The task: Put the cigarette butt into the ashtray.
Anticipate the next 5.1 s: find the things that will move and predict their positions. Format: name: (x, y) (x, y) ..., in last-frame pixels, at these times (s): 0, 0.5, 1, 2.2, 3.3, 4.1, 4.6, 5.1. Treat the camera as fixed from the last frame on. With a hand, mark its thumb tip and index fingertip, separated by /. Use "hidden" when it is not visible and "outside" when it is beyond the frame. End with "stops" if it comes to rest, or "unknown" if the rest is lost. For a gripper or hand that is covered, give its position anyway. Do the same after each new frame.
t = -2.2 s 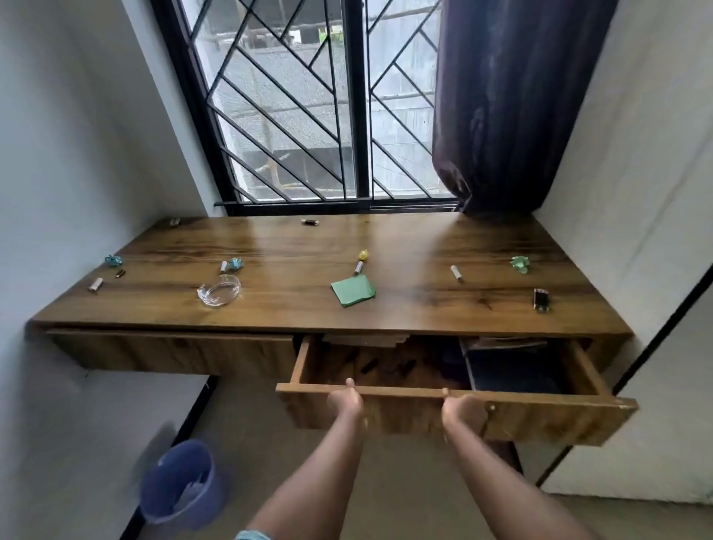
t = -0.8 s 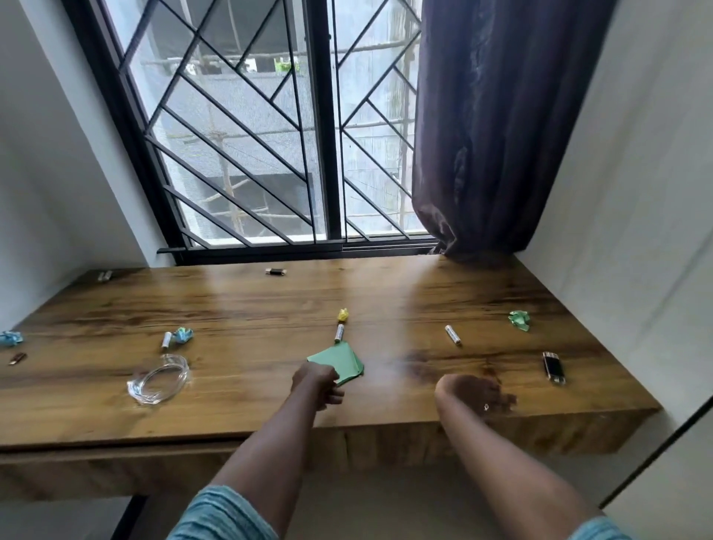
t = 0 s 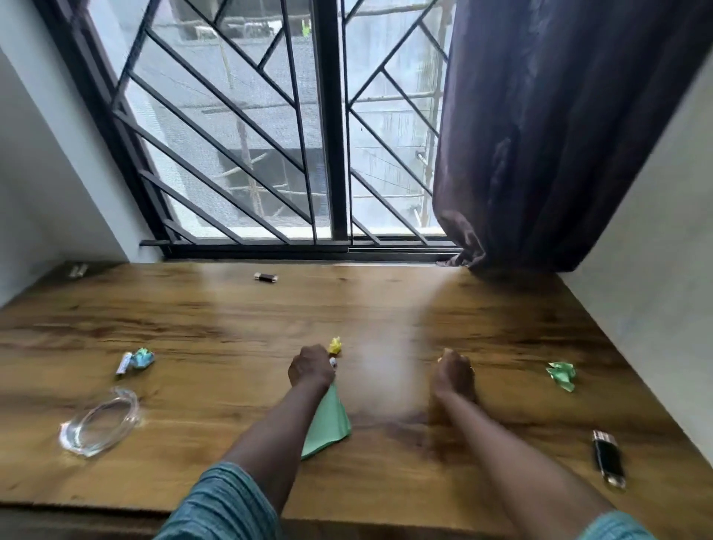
white battery-like cylinder: (333, 362) (237, 365) (76, 426) (81, 441) (92, 431) stops
white battery-like cylinder: (441, 359) (297, 338) (138, 388) (95, 431) (99, 423) stops
white battery-like cylinder: (124, 363) (124, 363) (124, 363) (124, 363) hidden hidden (115, 367) (116, 390)
white battery-like cylinder: outside outside outside outside outside outside (9, 391) (48, 408)
left hand: (331, 358)/(319, 358) (242, 368)/(233, 376) (89, 423)/(59, 444) (55, 414)/(48, 422) outside outside (3, 397)/(2, 402) (68, 405)/(66, 408)
right hand: (447, 361)/(443, 360) (300, 341)/(295, 334) (128, 405)/(130, 389) (87, 409)/(94, 414) (95, 358)/(103, 355) (63, 357)/(65, 363) (97, 360)/(98, 360) (100, 392)/(100, 393)

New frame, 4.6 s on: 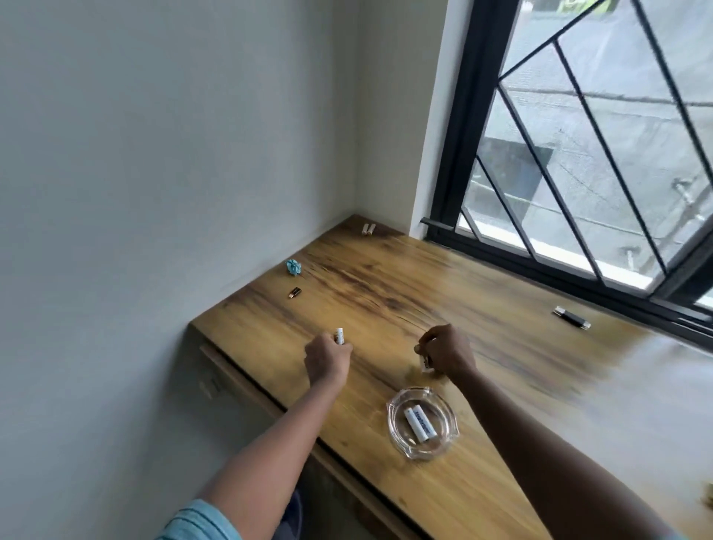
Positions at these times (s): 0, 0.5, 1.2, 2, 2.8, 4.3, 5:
white battery-like cylinder: (426, 361) (425, 387) (423, 427) (425, 429) (425, 429) (425, 429) hidden
white battery-like cylinder: (340, 336) (368, 373) (415, 432) (434, 428) (434, 428) (434, 428) hidden
white battery-like cylinder: (365, 228) (365, 228) (365, 228) (365, 228) (365, 228) (414, 315) hidden
white battery-like cylinder: (371, 229) (371, 229) (371, 229) (371, 229) (371, 229) (426, 309) (448, 389)
left hand: (345, 346)/(338, 346) (404, 392)/(395, 389) (392, 398)/(391, 395) (378, 328)/(372, 328) (354, 225)/(355, 229) (416, 316)/(405, 322) (410, 387)/(411, 385)
right hand: (420, 349)/(418, 348) (427, 391)/(421, 389) (432, 397)/(424, 391) (431, 335)/(425, 335) (377, 235)/(378, 235) (427, 315)/(422, 304) (447, 401)/(439, 381)

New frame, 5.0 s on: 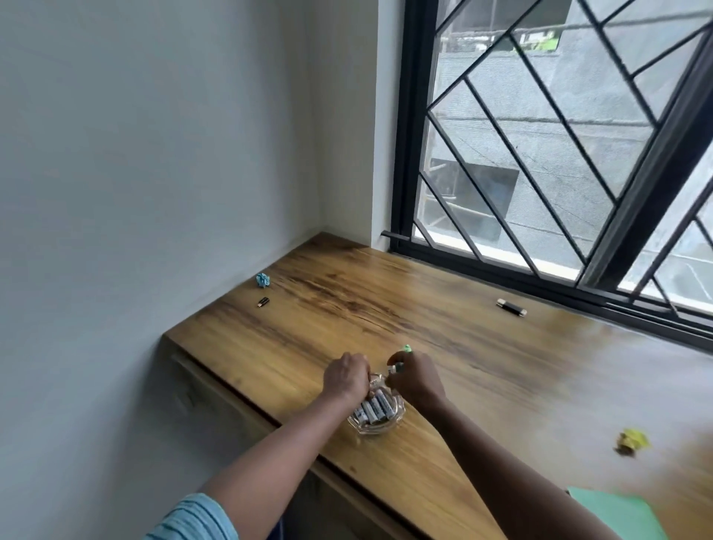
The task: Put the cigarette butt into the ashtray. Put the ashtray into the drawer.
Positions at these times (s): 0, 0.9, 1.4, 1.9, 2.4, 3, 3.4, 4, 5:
wide wooden drawer: (317, 479) (317, 479) (317, 479) (301, 468) (285, 487) outside outside outside outside
left hand: (360, 370)/(363, 370) (350, 369)/(359, 372) (314, 381)/(310, 388) (269, 470)/(276, 418) (249, 512)/(263, 450) outside outside outside (320, 388)/(321, 377)
right hand: (392, 378)/(386, 363) (392, 372)/(384, 366) (393, 374)/(395, 368) (307, 516)/(317, 464) (271, 539)/(289, 524) outside outside outside (381, 409)/(394, 414)

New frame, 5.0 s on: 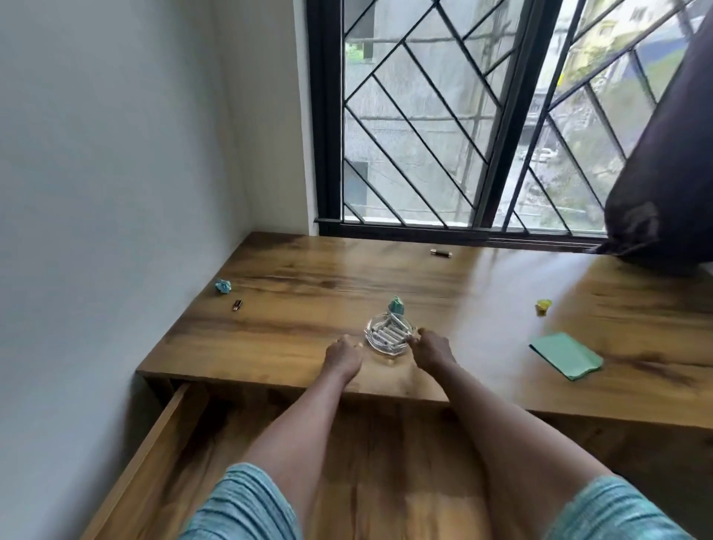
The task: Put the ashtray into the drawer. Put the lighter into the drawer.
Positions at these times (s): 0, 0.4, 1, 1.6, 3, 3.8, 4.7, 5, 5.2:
glass ashtray: (389, 334) (391, 336) (419, 418) outside hidden hidden hidden hidden hidden
wide black lighter: outside outside outside outside outside outside (645, 312) (559, 280) (535, 272)
left hand: (358, 343)/(346, 339) (374, 333)/(369, 324) (397, 407)/(390, 410) outside (632, 528)/(620, 509) outside (621, 306)/(616, 301) (507, 269)/(502, 267) (463, 258)/(460, 251)
right hand: (413, 337)/(418, 340) (412, 336)/(412, 340) (454, 420)/(449, 420) outside outside outside (664, 328)/(633, 327) (571, 288)/(549, 276) (544, 280)/(526, 269)

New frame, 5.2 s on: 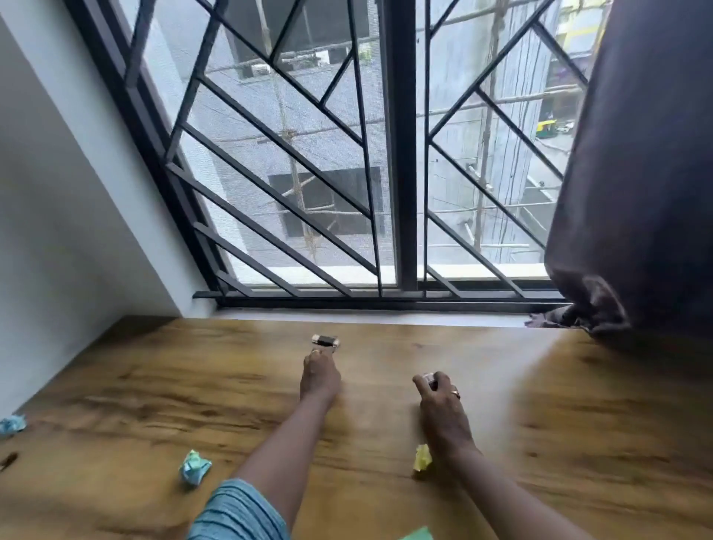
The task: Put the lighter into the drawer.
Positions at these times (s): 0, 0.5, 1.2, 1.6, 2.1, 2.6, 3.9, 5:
wide black lighter: (431, 381) (443, 374) outside outside outside outside outside hidden
slim black lighter with silver ends: (325, 341) (328, 339) (324, 523) outside outside outside outside hidden
left hand: (320, 366)/(330, 347) (332, 346)/(333, 344) (322, 534)/(319, 507) outside outside outside outside outside
right hand: (435, 403)/(415, 379) (438, 406)/(427, 390) outside outside outside outside outside outside

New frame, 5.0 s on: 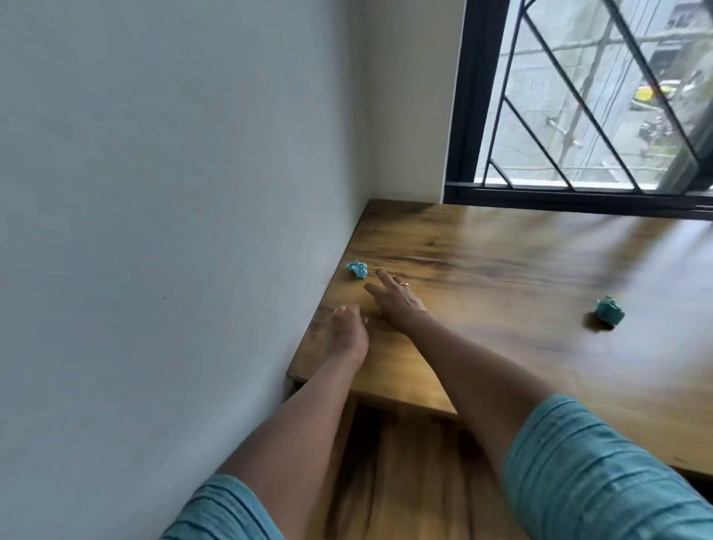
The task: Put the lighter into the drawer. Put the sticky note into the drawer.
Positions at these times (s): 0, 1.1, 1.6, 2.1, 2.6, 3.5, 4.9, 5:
left hand: (359, 310)/(356, 300) outside outside outside outside outside outside outside
right hand: (378, 303)/(366, 286) outside outside outside outside outside outside outside

